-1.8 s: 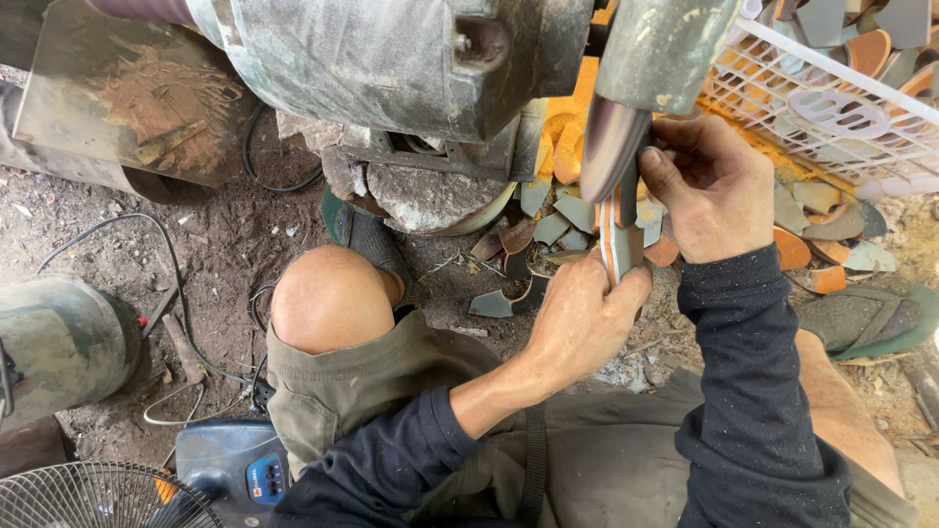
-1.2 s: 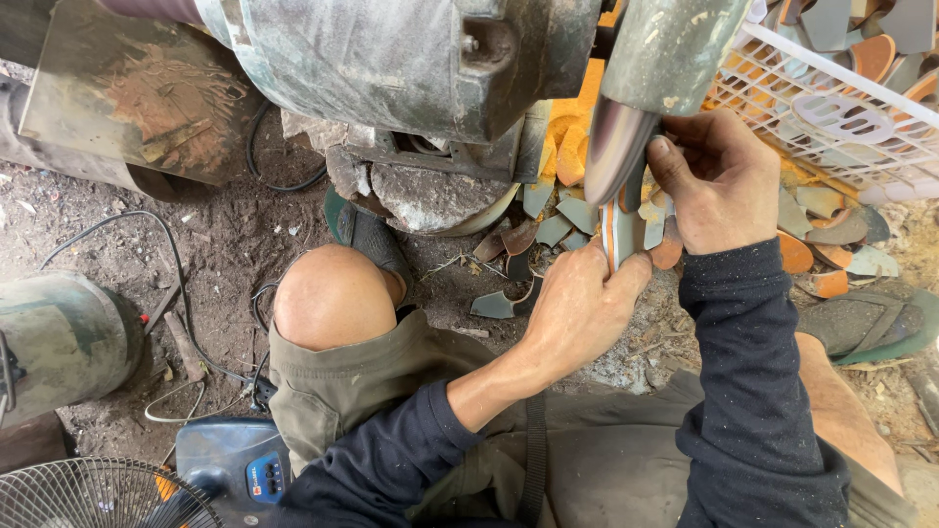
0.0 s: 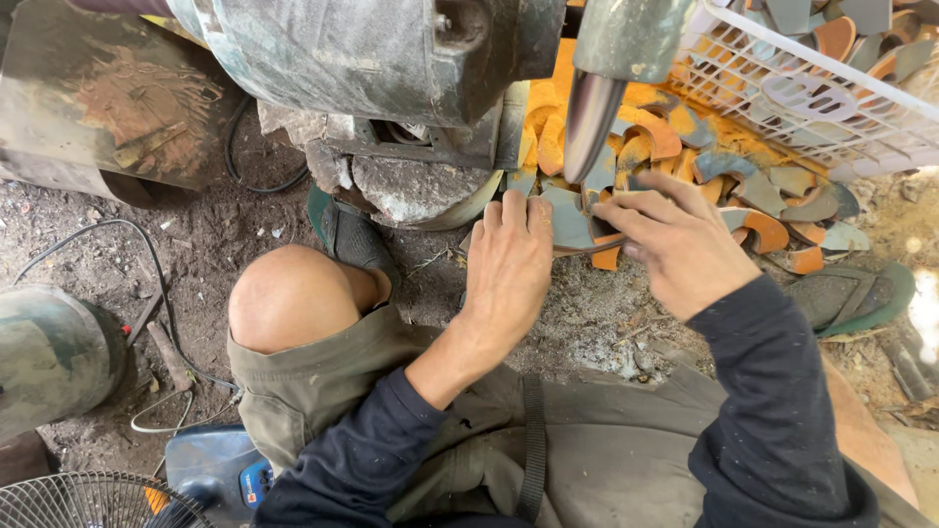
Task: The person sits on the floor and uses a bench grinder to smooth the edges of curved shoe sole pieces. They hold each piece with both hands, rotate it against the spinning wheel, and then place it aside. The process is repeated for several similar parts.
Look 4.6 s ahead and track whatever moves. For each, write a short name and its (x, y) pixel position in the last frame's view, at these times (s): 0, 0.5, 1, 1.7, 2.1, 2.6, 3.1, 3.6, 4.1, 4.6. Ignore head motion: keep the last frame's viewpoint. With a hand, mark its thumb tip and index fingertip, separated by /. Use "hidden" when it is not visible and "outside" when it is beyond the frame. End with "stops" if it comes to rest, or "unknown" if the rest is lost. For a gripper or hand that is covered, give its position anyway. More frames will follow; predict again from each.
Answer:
black and gray curved sole piece stack: (587, 229) (664, 196) (634, 151) (637, 133) (639, 120) (634, 122) (623, 135) (612, 153) (607, 176) (605, 189)
left hand: (536, 233)/(535, 202) (618, 279)/(612, 241) (603, 192)/(609, 202) (598, 186)/(607, 193) (603, 187)/(617, 195) (606, 187)/(630, 187) (608, 189)/(632, 189) (612, 198)/(638, 192) (615, 210)/(640, 203) (618, 226)/(640, 215)
right hand: (636, 251)/(607, 207) (689, 195)/(669, 187) (688, 138)/(654, 148) (684, 120)/(652, 130) (682, 103)/(654, 115) (666, 92)/(653, 106) (651, 97)/(644, 106) (637, 110)/(641, 119) (621, 131)/(631, 132) (612, 151)/(628, 146)

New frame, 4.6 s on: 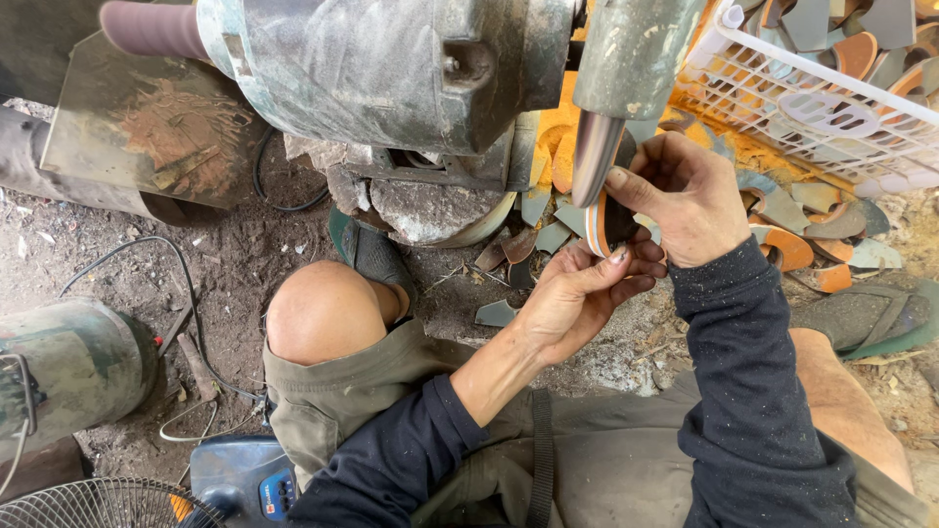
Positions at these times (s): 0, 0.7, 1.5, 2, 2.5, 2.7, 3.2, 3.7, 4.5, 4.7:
black and gray curved sole piece stack: (607, 214) (610, 236) (629, 263) (616, 195) (617, 182) (619, 181) (619, 182) (614, 186) (602, 200) (598, 203)
left hand: (621, 250)/(643, 239) (636, 288)/(655, 272) (572, 287)/(571, 260) (572, 242)/(555, 229) (577, 231)/(562, 197) (575, 231)/(559, 201) (570, 230)/(559, 214) (559, 233)/(546, 225) (554, 236)/(532, 233) (554, 237)/(530, 233)
right hand: (614, 178)/(630, 172) (620, 208)/(630, 204) (746, 180)/(644, 230) (625, 208)/(669, 132) (628, 192)/(673, 119) (629, 191)/(674, 119) (623, 191)/(671, 121) (616, 192)/(660, 119) (605, 201)/(650, 133) (601, 204)/(645, 137)

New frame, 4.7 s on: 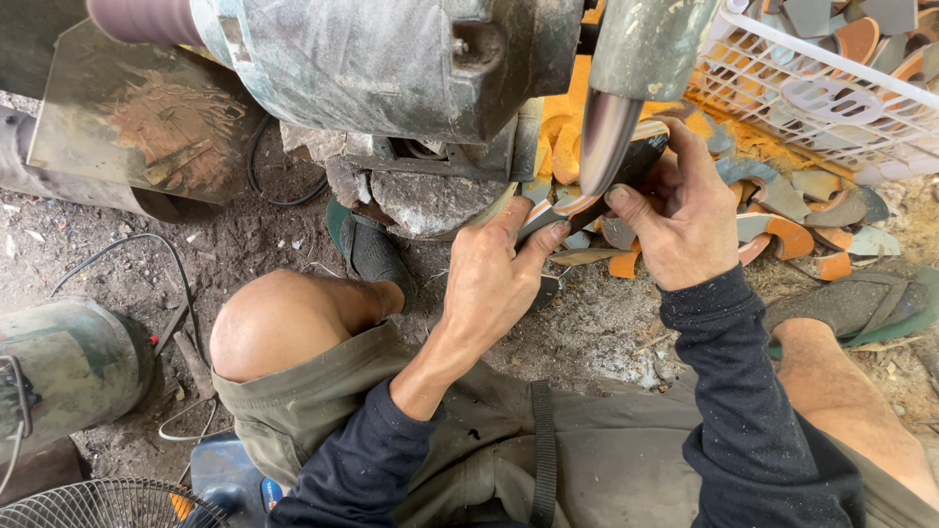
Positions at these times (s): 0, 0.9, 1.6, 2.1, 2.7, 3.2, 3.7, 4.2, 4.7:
black and gray curved sole piece stack: (607, 191) (591, 202) (582, 214) (588, 225) (620, 198) (616, 194) (616, 195) (611, 201) (606, 204)
left hand: (563, 225)/(537, 222) (551, 234)/(529, 233) (542, 240)/(520, 234) (510, 272)/(537, 230) (564, 216)/(561, 208) (558, 204)/(565, 197) (554, 202)/(561, 204) (541, 204)/(546, 209) (535, 204)/(539, 212)
right hand: (610, 191)/(655, 122) (603, 208)/(639, 146) (592, 222)/(622, 168) (606, 249)/(610, 200) (657, 205)/(675, 114) (649, 173)/(673, 92) (640, 175)/(671, 92) (629, 185)/(664, 100) (619, 201)/(663, 118)

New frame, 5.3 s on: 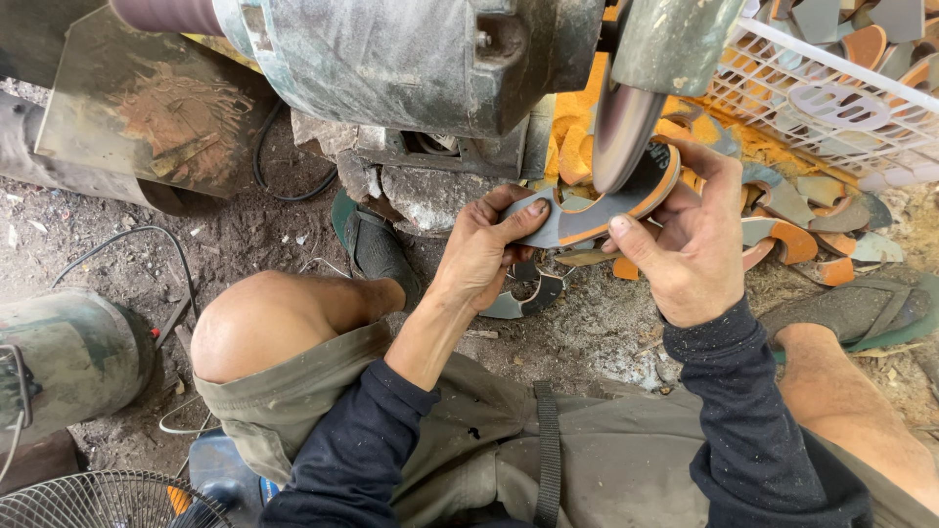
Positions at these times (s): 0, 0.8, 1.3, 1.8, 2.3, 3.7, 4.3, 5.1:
black and gray curved sole piece stack: (609, 211) (590, 233) (604, 236) (584, 233) (548, 276) hidden hidden hidden
brown and gray curved sole piece stack: hidden hidden hidden hidden hidden hidden (671, 276) (664, 221)
left hand: (541, 204)/(543, 209) (526, 215)/(529, 212) (550, 240)/(538, 210) (536, 224)/(525, 186) (495, 208)/(512, 206) (520, 219)/(525, 221) (643, 333)/(611, 284) (676, 263)/(685, 264)
right hand: (620, 218)/(672, 145) (599, 255)/(655, 193) (630, 255)/(673, 197) (634, 265)/(643, 230) (593, 313)/(571, 298) (515, 244)/(515, 223) (679, 230)/(669, 207) (639, 170)/(625, 144)

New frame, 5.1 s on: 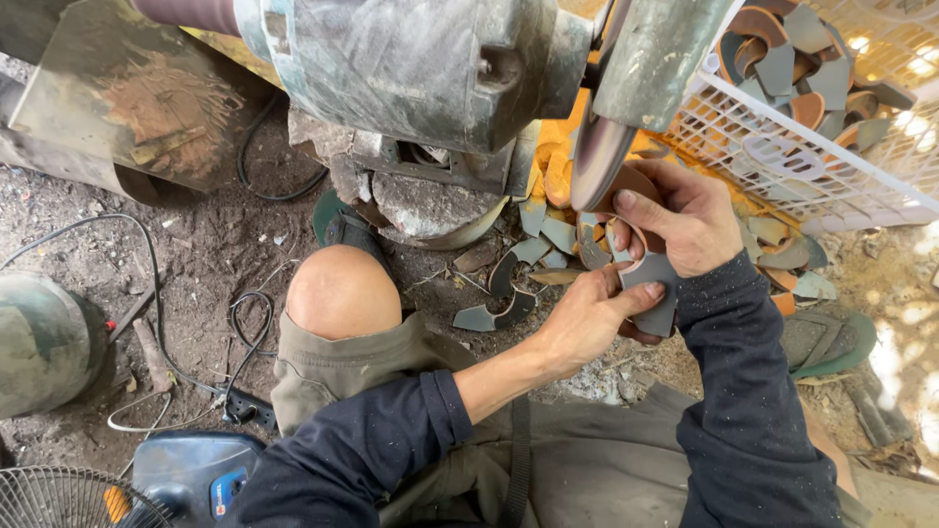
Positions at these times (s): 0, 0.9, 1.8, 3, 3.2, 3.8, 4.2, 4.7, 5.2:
brown and gray curved sole piece stack: (646, 243) (635, 257) (644, 244) (624, 227) (620, 230) (622, 232) (627, 232) (627, 237) (625, 240)
left hand: (654, 283)/(661, 286) (647, 294)/(658, 297) (658, 285)/(659, 278) (651, 268)/(628, 238) (664, 264)/(644, 238) (666, 273)/(657, 250) (668, 283)/(660, 271) (668, 287)/(656, 309) (658, 296)/(649, 307)
right hand: (627, 195)/(615, 171) (613, 213)/(599, 191) (629, 196)/(613, 180) (638, 219)/(639, 183) (630, 220)/(626, 183) (632, 209)/(624, 178) (636, 200)/(628, 176) stops

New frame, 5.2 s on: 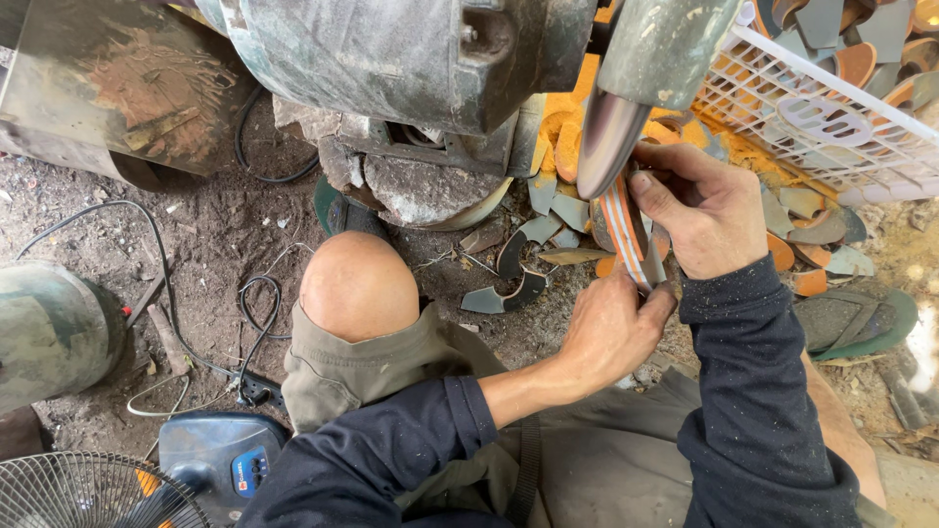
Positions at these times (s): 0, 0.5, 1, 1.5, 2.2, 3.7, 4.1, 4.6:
brown and gray curved sole piece stack: (628, 232) (619, 229) (614, 223) (612, 218) (609, 212) (658, 191) (643, 170) (651, 163)
left hand: (664, 292)/(654, 303) (645, 292)/(629, 304) (634, 286)/(616, 292) (629, 275)/(615, 284) (624, 255)/(606, 268) (628, 242)/(633, 229) (620, 212)/(626, 217) (622, 208)/(630, 215)
right hand: (640, 181)/(633, 154) (640, 179)/(638, 145) (642, 171)/(642, 134) (647, 161)/(648, 127) (653, 146)/(656, 119) (703, 167)/(672, 168) (700, 150)/(662, 154) (700, 144)/(664, 150)

